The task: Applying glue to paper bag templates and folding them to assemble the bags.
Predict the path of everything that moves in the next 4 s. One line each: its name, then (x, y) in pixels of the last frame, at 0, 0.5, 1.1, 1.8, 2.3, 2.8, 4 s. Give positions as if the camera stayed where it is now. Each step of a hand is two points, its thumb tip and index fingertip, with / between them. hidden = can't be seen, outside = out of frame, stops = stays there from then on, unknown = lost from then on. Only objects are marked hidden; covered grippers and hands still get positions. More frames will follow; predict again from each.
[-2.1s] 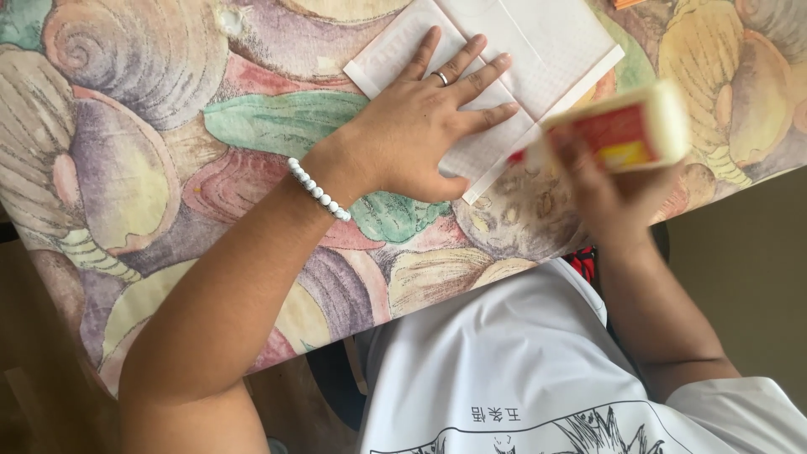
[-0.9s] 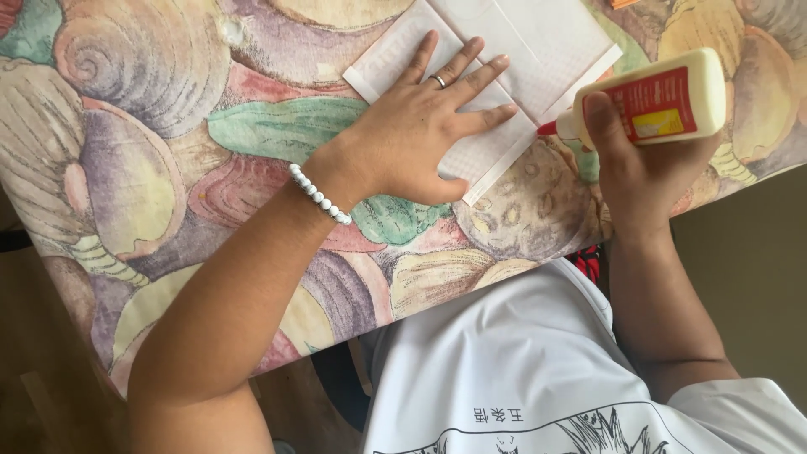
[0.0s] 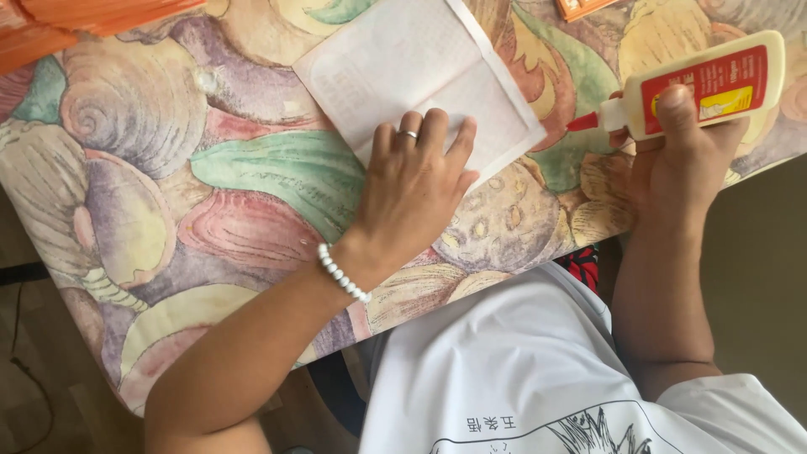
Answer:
white glue bottle with red nozzle: (696, 91) (527, 199) (493, 218) (573, 169) (623, 136) (652, 109) (672, 37)
orange and white paper bag template: (422, 98) (426, 99) (422, 99) (422, 106) (422, 105) (420, 104) (433, 117)
left hand: (471, 175)/(468, 127) (438, 215)/(456, 167) (436, 225)/(455, 165) (429, 216)/(456, 166) (428, 219)/(454, 167) (427, 218)/(453, 167) (412, 217)/(438, 195)
right hand: (668, 84)/(686, 68) (481, 203)/(504, 181) (459, 220)/(484, 192) (531, 158)/(573, 153) (573, 123)/(607, 128) (597, 96)/(629, 103) (537, 76)/(561, 11)

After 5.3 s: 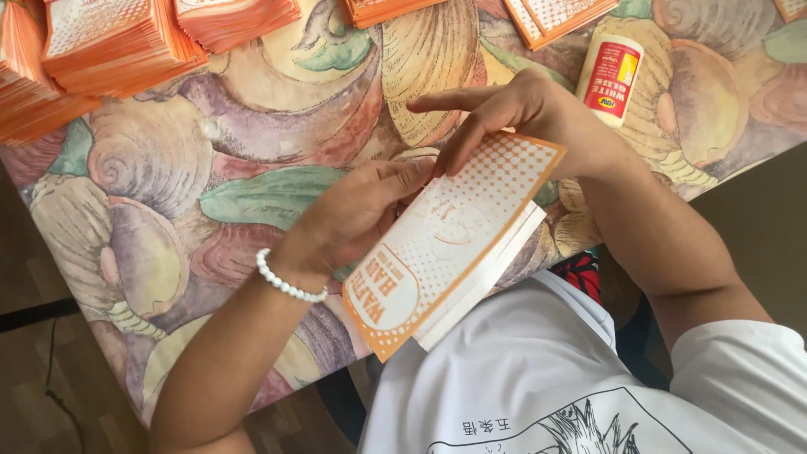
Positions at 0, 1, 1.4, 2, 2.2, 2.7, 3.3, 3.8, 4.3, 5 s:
orange and white paper bag template: (454, 240) (449, 158) (454, 158) (463, 173) (462, 159) (466, 171) (442, 104) (478, 151) (480, 156) (473, 184)
left hand: (432, 169)/(462, 178) (417, 138)/(414, 105) (410, 140)/(416, 119) (385, 144)/(400, 122) (386, 145)/(393, 118) (405, 156)/(408, 140) (310, 123)/(341, 103) (392, 140)/(382, 170) (392, 142)/(385, 142) (369, 165)/(365, 148)
right hand: (472, 179)/(452, 175) (472, 124)/outside (495, 127)/outside (507, 157)/(529, 51) (517, 114)/(532, 106) (477, 151)/(485, 104) (511, 153)/(545, 72) (556, 130)/(621, 30) (566, 116)/(645, 23) (512, 102)/(522, 35)

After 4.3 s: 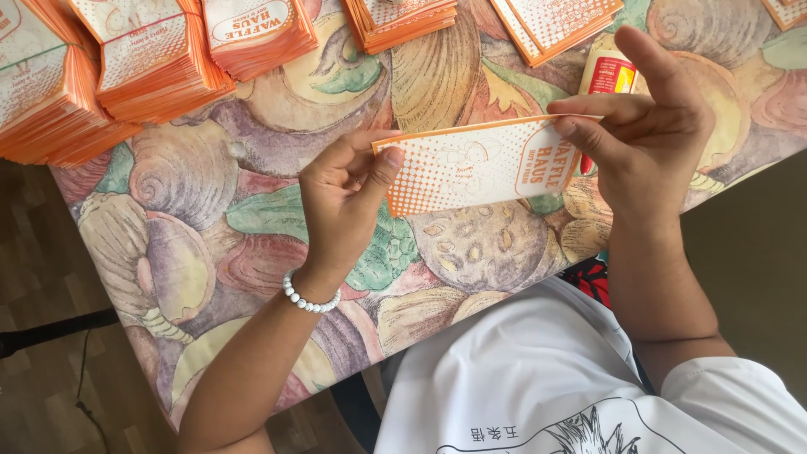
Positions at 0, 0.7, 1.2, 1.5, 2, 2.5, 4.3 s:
orange and white paper bag template: (479, 164) (476, 192) (469, 192) (469, 192) (469, 192) (470, 179) outside
left hand: (396, 153)/(390, 153) (375, 174)/(372, 159) (438, 260)/(427, 195) (425, 264)/(417, 205) (424, 267)/(417, 204) (434, 274)/(428, 213) (434, 139)/(429, 97)
right hand: (560, 124)/(628, 36) (508, 113)/(515, 52) (431, 194)/(424, 188) (492, 149)/(467, 145) (426, 188)/(425, 190) (556, 185)/(558, 145) outside

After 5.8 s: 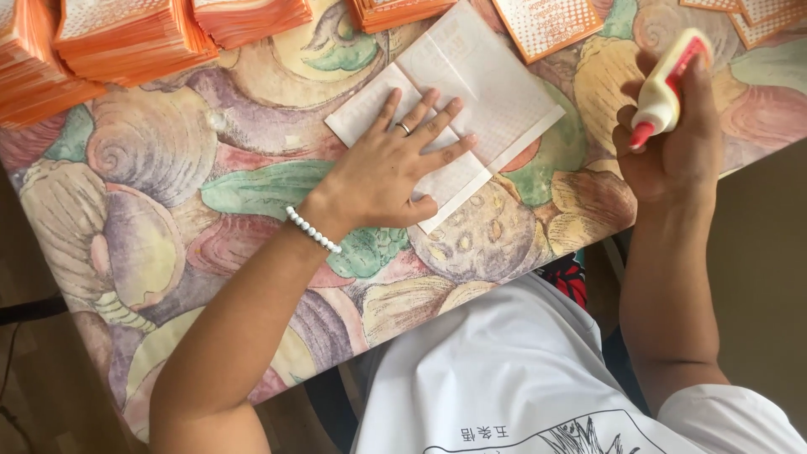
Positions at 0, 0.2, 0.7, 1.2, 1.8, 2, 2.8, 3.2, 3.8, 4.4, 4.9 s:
white glue bottle with red nozzle: (670, 86) (660, 115) (495, 194) (505, 202) (520, 188) (504, 201) (531, 172) (551, 154) (508, 200) (552, 154) (610, 110)
left hand: (431, 200)/(476, 139) (425, 197)/(475, 145) (429, 220)/(467, 145) (436, 222)/(464, 145) (436, 220)/(465, 146) (438, 221)/(465, 145) (432, 217)/(469, 144) (430, 218)/(470, 144) (439, 218)/(466, 145) (430, 217)/(470, 143) (423, 210)/(436, 142)
right hand: (699, 59)/(638, 58) (646, 112)/(648, 90) (459, 218)/(478, 177) (467, 210)/(486, 202) (489, 187)/(514, 180) (472, 197)/(496, 195) (503, 164)/(527, 169) (523, 146)/(548, 162) (475, 198)/(501, 197) (523, 144)/(551, 156) (594, 100)/(618, 110)

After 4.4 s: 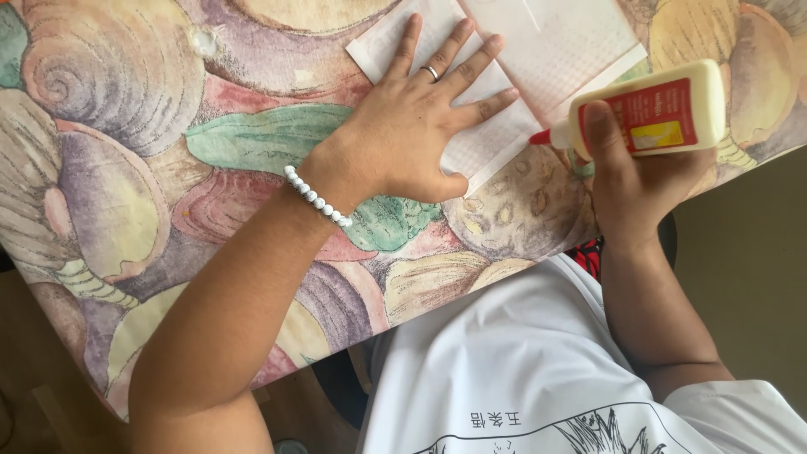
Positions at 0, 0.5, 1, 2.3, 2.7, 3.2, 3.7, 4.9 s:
white glue bottle with red nozzle: (643, 116) (718, 62) (802, 59) (587, 174) (554, 192) (609, 145) (670, 96) (703, 71)
orange and white paper bag template: (499, 63) (494, 63) (454, 62) (453, 84) (452, 83) (448, 79) (450, 76) (451, 71)
left hand: (464, 184)/(519, 95) (457, 174)/(482, 91) (497, 149)/(496, 82) (473, 191)/(490, 110) stops
right hand: (593, 100)/(622, 118) (686, 49)/(705, 64) (758, 54)/(752, 59) (533, 173)/(561, 158) (502, 202)/(524, 176) (552, 149)/(577, 142) (603, 90)/(635, 98) (629, 67)/(642, 69)

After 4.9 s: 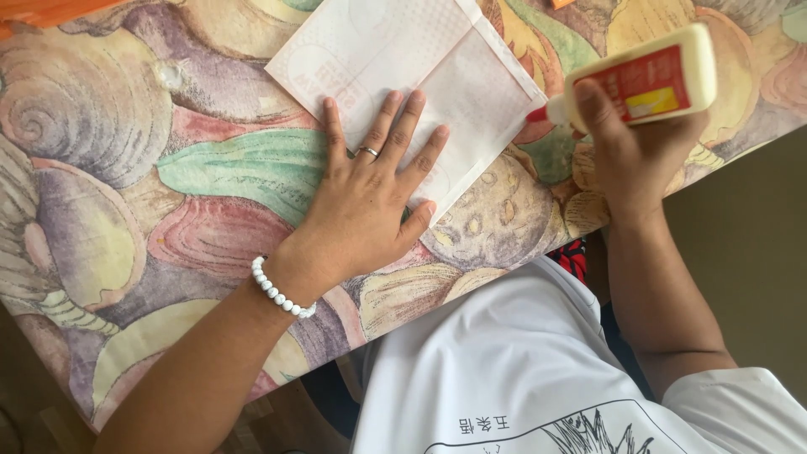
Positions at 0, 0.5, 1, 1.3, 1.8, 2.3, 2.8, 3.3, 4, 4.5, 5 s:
white glue bottle with red nozzle: (638, 86) (654, 21) (656, 12) stops
orange and white paper bag template: (410, 91) (421, 87) (438, 110) (440, 116) (441, 116) (461, 124) (471, 226) (506, 237) (501, 161) (521, 185) (529, 200)
left hand: (436, 204)/(448, 125) (427, 207)/(450, 142) (438, 211)/(459, 172) (439, 215)/(461, 179) (428, 211)/(460, 182) (460, 214)/(442, 194) (428, 154)/(457, 197) (445, 192)/(450, 186) (445, 194)/(419, 123) (471, 166)/(478, 145) (465, 168)/(467, 146)
right hand: (580, 79)/(595, 80) (616, 10)/(633, 36) (462, 69)/outside (475, 68)/(476, 45) (466, 82)/(482, 32) (476, 77)/(476, 70) (508, 169)/(479, 158) (558, 204)/(485, 134) (514, 131)/outside (577, 151)/(691, 14) (537, 145)/(599, 18)

